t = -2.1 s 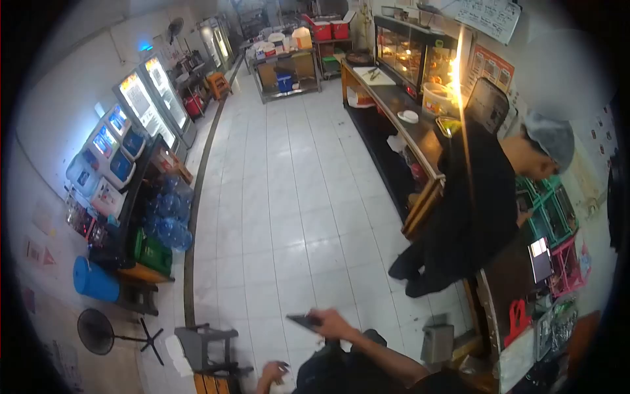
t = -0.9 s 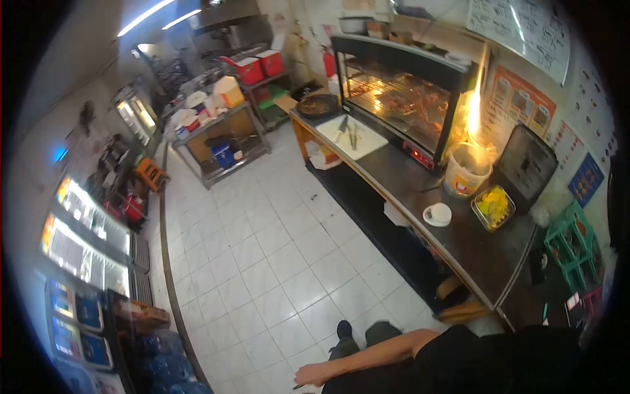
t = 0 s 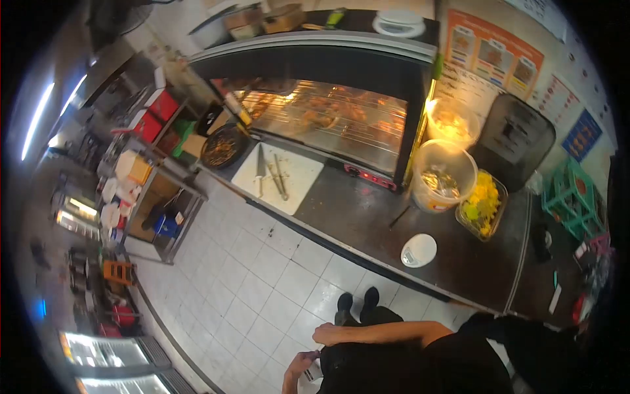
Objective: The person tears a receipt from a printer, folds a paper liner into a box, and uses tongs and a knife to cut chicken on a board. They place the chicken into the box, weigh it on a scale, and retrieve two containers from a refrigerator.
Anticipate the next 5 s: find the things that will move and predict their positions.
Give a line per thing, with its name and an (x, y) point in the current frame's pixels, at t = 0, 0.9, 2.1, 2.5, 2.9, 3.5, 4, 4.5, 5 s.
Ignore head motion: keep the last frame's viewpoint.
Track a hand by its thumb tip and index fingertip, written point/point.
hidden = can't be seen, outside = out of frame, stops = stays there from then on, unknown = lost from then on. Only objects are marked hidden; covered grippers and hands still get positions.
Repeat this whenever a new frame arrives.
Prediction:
white printed order receipt: (313, 371) (288, 336) (311, 229) (353, 224) (387, 238) (474, 362) outside hidden hidden
left hand: (318, 354)/(321, 354) (305, 320)/(306, 320) (323, 214)/(324, 211) (362, 216)/(361, 209) (400, 233)/(400, 231) (479, 356)/(484, 358) outside unknown
right hand: (328, 343)/(325, 341) (310, 310)/(308, 304) (392, 219)/(395, 213) (379, 217)/(379, 213) (411, 239)/(411, 240) outside outside unknown

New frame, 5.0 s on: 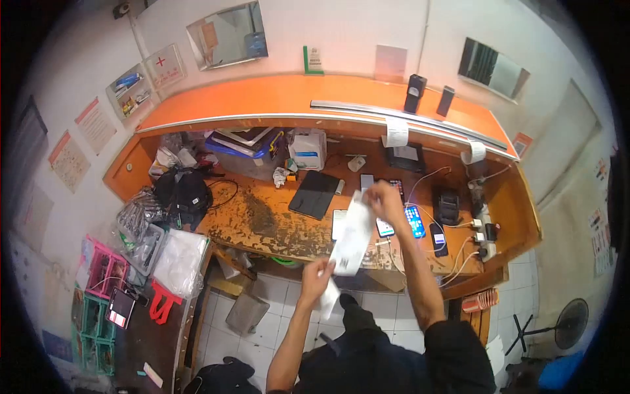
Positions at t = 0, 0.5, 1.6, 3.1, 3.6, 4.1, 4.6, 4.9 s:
white printed order receipt: (328, 298) (352, 195) (297, 254) hidden hidden hidden hidden hidden
white printed receipt copy: (353, 233) (355, 136) (347, 123) hidden hidden hidden hidden hidden
left hand: (336, 265)/(336, 265) (345, 161)/(348, 165) (295, 260)/(283, 256) unknown
right hand: (369, 199)/(371, 196) (362, 116)/(361, 113) (310, 259)/(304, 250) unknown

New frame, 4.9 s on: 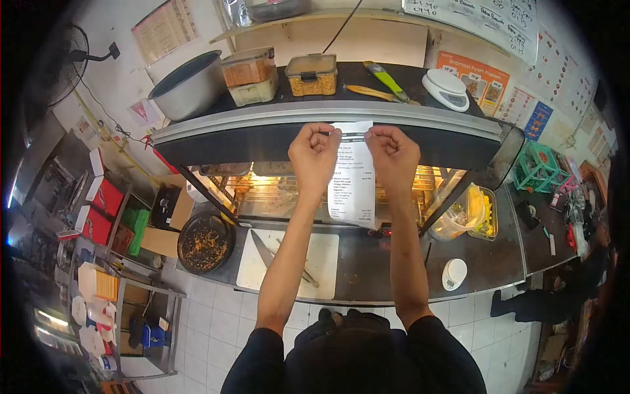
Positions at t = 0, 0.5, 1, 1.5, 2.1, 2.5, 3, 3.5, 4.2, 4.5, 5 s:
white printed order receipt: (352, 174) (352, 153) (352, 172) (350, 180) stops
left hand: (339, 132)/(333, 131) (340, 127)/(332, 126) (351, 205)/(344, 196) (351, 230)/(353, 225) stops

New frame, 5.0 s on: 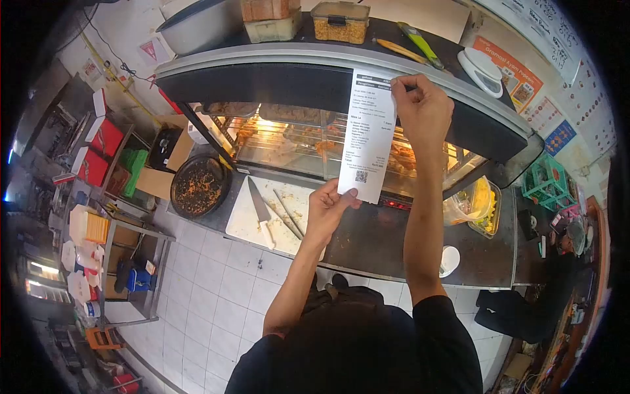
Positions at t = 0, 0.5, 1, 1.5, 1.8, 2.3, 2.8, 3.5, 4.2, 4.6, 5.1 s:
white printed order receipt: (368, 135) (369, 131) (372, 110) (395, 106) stops
orange and white takeaway box: (79, 224) (79, 224) (79, 224) (79, 224) (79, 224) (79, 224) (91, 226) (86, 225) (111, 268) (205, 308) (354, 274)
left hand: (358, 193)/(359, 184) (357, 194)/(355, 177) (303, 265)/(287, 253) (238, 305)/(230, 302) (190, 301)/(184, 296) (132, 289)/(130, 286) (97, 249)/(88, 250) (102, 237)/(92, 234) (139, 246)/(130, 237) (206, 269)/(208, 261) (300, 260)/(302, 254)

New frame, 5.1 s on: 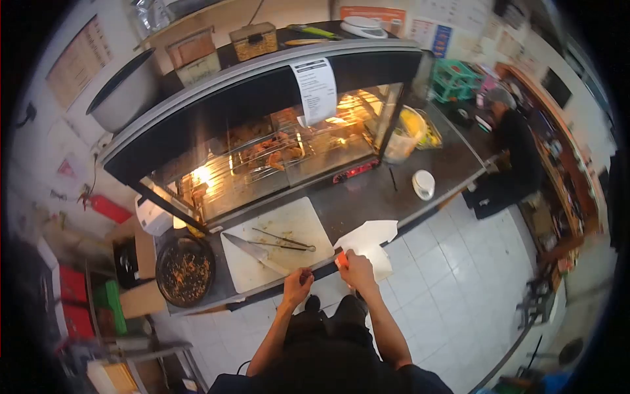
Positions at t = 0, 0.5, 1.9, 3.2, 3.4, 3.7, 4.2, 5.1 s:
orange and white takeaway box: (366, 251) (363, 208) hidden hidden hidden hidden hidden hidden
left hand: (313, 278)/(311, 272) (336, 300)/(331, 300) outside outside outside unknown
right hand: (343, 264)/(351, 260) (352, 226)/(354, 215) (206, 374)/(204, 371) unknown

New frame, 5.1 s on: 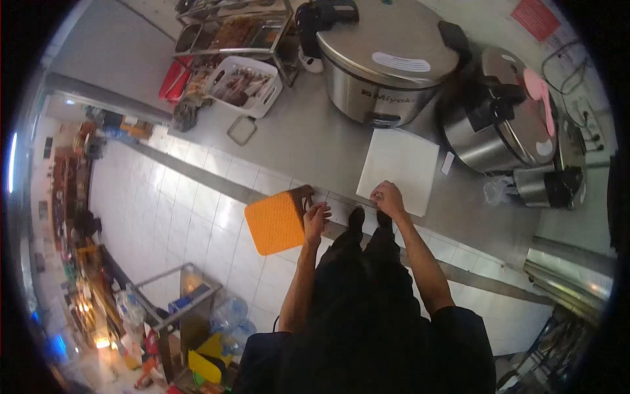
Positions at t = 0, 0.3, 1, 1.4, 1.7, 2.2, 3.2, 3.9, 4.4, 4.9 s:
white paper liner sheet: (399, 169) (399, 169) (403, 174) (404, 173) (403, 171) (409, 196) (233, 309) (161, 279) (113, 254) (95, 232)
left hand: (325, 206)/(328, 205) (357, 203)/(359, 201) (363, 203)/(361, 199) (364, 199)/(360, 194) (369, 197)/(363, 199) (404, 182)/(405, 181) (237, 329)/(234, 326) (160, 293)/(158, 292) (109, 260)/(108, 260) (95, 242)/(96, 242)
right hand: (376, 199)/(376, 197) (377, 198)/(377, 195) (376, 199)/(376, 195) (377, 198)/(377, 194) (379, 198)/(378, 194) (426, 158)/(430, 129) (230, 285)/(227, 278) (159, 258)/(158, 254) (111, 240)/(109, 236) (92, 226)/(94, 225)

